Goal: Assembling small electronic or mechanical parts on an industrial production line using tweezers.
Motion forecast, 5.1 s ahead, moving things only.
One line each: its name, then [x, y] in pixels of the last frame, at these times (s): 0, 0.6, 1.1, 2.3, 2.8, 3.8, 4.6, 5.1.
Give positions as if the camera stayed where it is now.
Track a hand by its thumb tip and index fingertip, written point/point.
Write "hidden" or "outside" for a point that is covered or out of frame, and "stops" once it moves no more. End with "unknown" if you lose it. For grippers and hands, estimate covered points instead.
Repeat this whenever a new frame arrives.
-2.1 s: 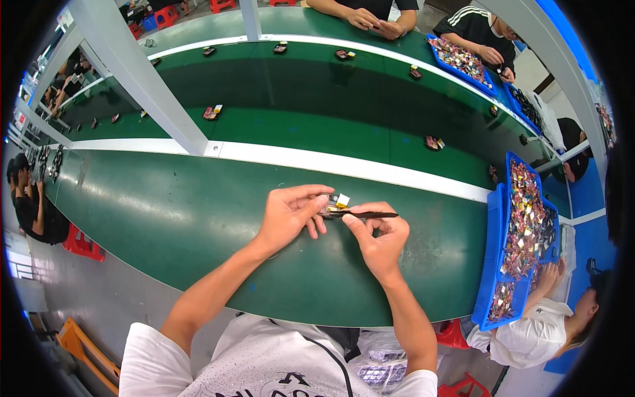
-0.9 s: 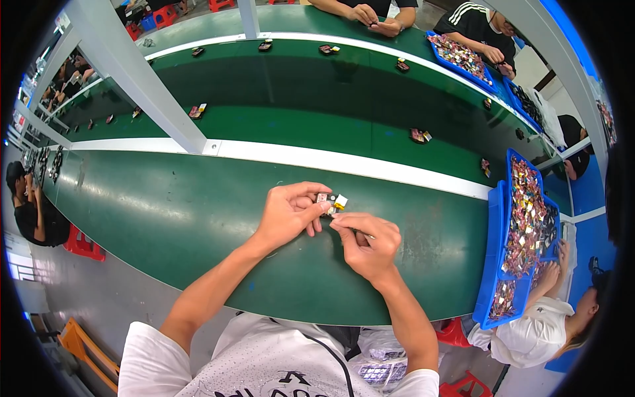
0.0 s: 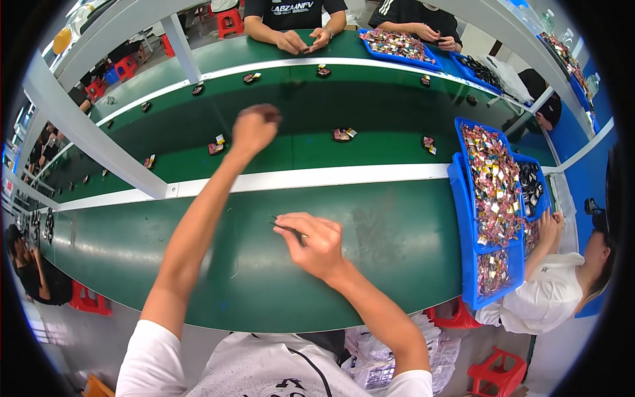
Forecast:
black tweezers: [291, 229] [296, 228] [312, 219] hidden [314, 223] [309, 223] [300, 237] [294, 239]
small black electronic module with battery: [343, 135] [326, 135] [261, 221] [257, 220] [258, 220] [254, 218] [257, 220] [269, 220]
left hand: [279, 118]/[279, 113] [319, 128]/[308, 127] [267, 209]/[269, 207] [276, 217]/[279, 211] [274, 216]/[284, 210] [271, 216]/[280, 210] [273, 216]/[279, 211] [270, 210]/[274, 206]
right hand: [286, 225]/[289, 223] [287, 225]/[289, 223] [297, 222]/[301, 218] unknown

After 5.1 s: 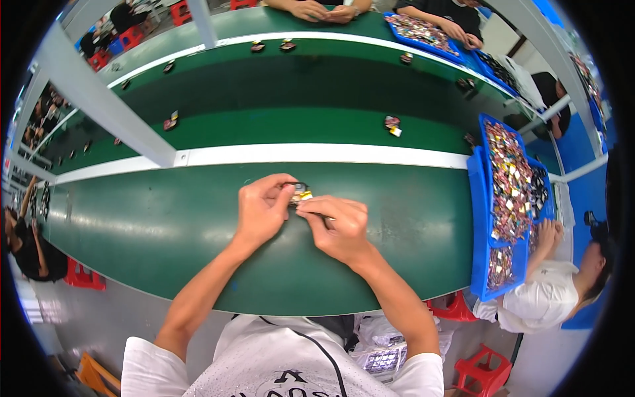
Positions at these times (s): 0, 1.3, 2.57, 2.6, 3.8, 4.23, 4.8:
black tweezers: [319, 215] [326, 201] [332, 201] [332, 200] [337, 195] [332, 199] [328, 208]
small black electronic module with battery: [300, 194] [218, 109] stops
small black electronic module with battery: [393, 125] [358, 123] [289, 201] stops
left hand: [290, 183]/[295, 178] [354, 116]/[347, 116] [289, 197]/[291, 191] [289, 197]/[291, 191] [287, 196]/[289, 188] [284, 190]/[293, 191] [283, 191]/[292, 190]
right hand: [306, 208]/[307, 207] [315, 196]/[319, 194] [315, 207]/[319, 199] [315, 207]/[320, 199] [321, 203]/[324, 195] [314, 205]/[318, 199] [308, 209]/[313, 204]

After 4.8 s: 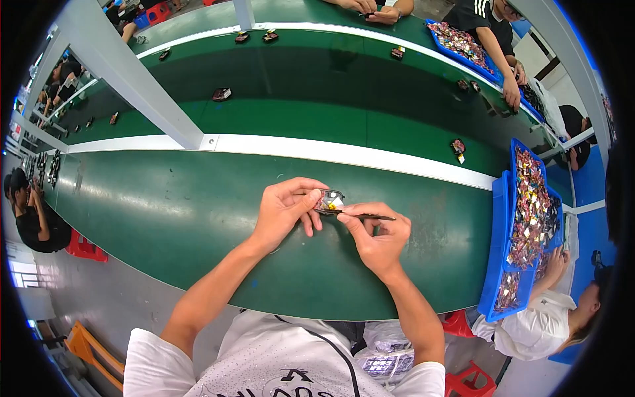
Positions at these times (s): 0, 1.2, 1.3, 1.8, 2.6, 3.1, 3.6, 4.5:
black tweezers: [363, 215] [360, 214] [360, 214] [359, 214] [351, 233] [349, 231] [364, 206] [346, 212]
small black electronic module with battery: [330, 201] [330, 201] [330, 201] [329, 200] [330, 200] [329, 200] [312, 130] [264, 101]
small black electronic module with battery: [457, 150] [457, 150] [457, 150] [457, 150] [457, 150] [457, 150] [457, 150] [442, 149]
left hand: [318, 191]/[326, 190] [320, 194]/[325, 189] [320, 194]/[325, 189] [318, 192]/[322, 188] [323, 195]/[324, 189] [322, 196]/[321, 189] [304, 124]/[304, 125] [386, 125]/[389, 119]
right hand: [343, 213]/[348, 209] [343, 212]/[349, 206] [343, 212]/[349, 206] [343, 213]/[348, 207] [340, 220]/[338, 220] [338, 220]/[336, 221] [351, 204]/[356, 202] [338, 208]/[342, 205]

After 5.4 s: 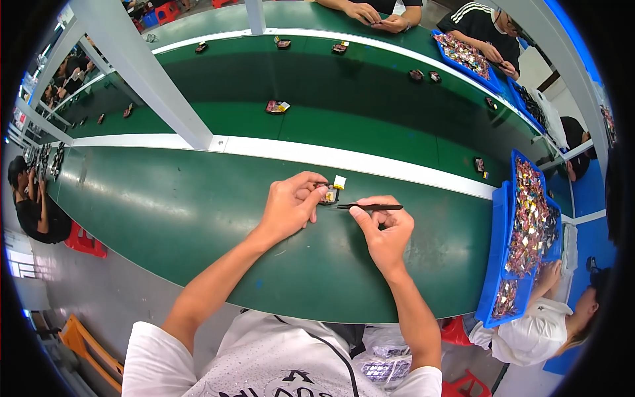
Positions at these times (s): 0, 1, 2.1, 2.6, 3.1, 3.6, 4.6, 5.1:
black tweezers: [369, 206] [371, 205] [371, 206] [374, 208] [369, 216] [371, 213] [361, 226] [359, 226]
small black electronic module with battery: [329, 193] [338, 198] [335, 199] [337, 203] [336, 203] [337, 206] [334, 201] [333, 200]
left hand: [324, 191]/[325, 185] [330, 198]/[335, 188] [330, 198]/[334, 189] [330, 194]/[337, 192] [329, 196]/[336, 193] [330, 203]/[338, 196] [330, 204]/[334, 194] [333, 203]/[332, 193]
right hand: [356, 208]/[360, 204] [357, 207]/[362, 201] [356, 207]/[361, 201] [358, 209]/[363, 205] [351, 214]/[356, 213] [351, 215]/[357, 211] [345, 221]/[347, 219] [344, 219]/[345, 220]

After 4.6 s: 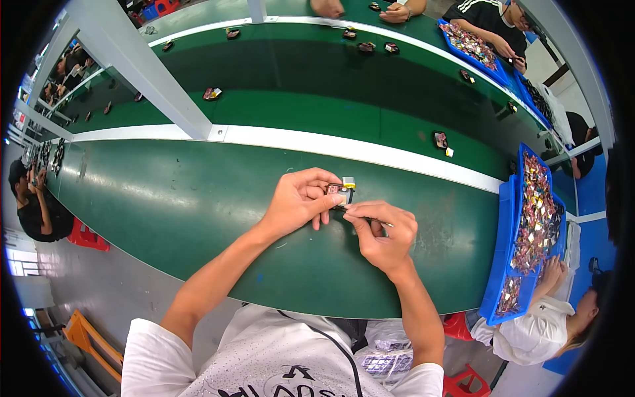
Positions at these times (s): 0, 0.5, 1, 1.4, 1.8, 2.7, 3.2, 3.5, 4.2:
black tweezers: [369, 218] [367, 219] [362, 208] [363, 200] [359, 207] [382, 195] stops
small black electronic module with battery: [341, 194] [340, 192] [339, 180] [287, 86] [268, 92] stops
small black electronic module with battery: [442, 142] [442, 142] [442, 142] [442, 142] [433, 140] [352, 189] [344, 192] [347, 194] [349, 194]
left hand: [336, 195]/[340, 185] [339, 194]/[338, 184] [333, 171]/[331, 166] [278, 78]/[271, 77] [411, 122]/[407, 116] [330, 173]/[332, 169] [335, 183]/[336, 175] [336, 185]/[337, 178] [337, 188]/[339, 180]
right hand: [352, 213]/[354, 212] [351, 211]/[353, 213] [353, 205]/[356, 203] [355, 197]/[360, 195] [350, 202]/[355, 200] [364, 199]/[371, 194] stops

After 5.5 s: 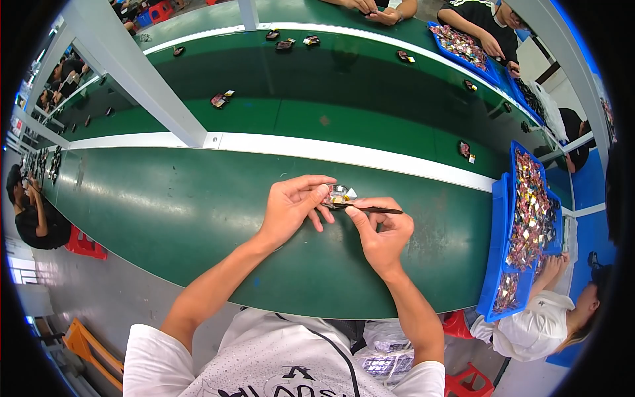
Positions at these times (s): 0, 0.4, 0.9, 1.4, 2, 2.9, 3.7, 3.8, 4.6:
black tweezers: [371, 209] [369, 208] [363, 214] [361, 219] [357, 221] [350, 214] [358, 208] [373, 198] [369, 201]
small black electronic module with battery: [338, 197] [338, 198] [335, 198] [335, 197] [335, 198] [260, 102] stops
small black electronic module with battery: [465, 150] [465, 150] [465, 150] [465, 150] [465, 150] [465, 150] [388, 167] [363, 193] [333, 197]
left hand: [325, 187]/[334, 181] [326, 191]/[334, 184] [325, 191]/[331, 183] [329, 194]/[333, 184] [329, 194]/[331, 188] [421, 127]/[418, 119] [351, 149]/[348, 145] [330, 172]/[329, 169] [325, 186]/[324, 187]
right hand: [352, 209]/[358, 205] [351, 207]/[357, 202] [347, 211]/[352, 207] [348, 212]/[348, 211] [344, 214]/[344, 214] [342, 208]/[347, 206] [347, 209]/[355, 208] [359, 201]/[366, 199] [354, 203]/[359, 197]

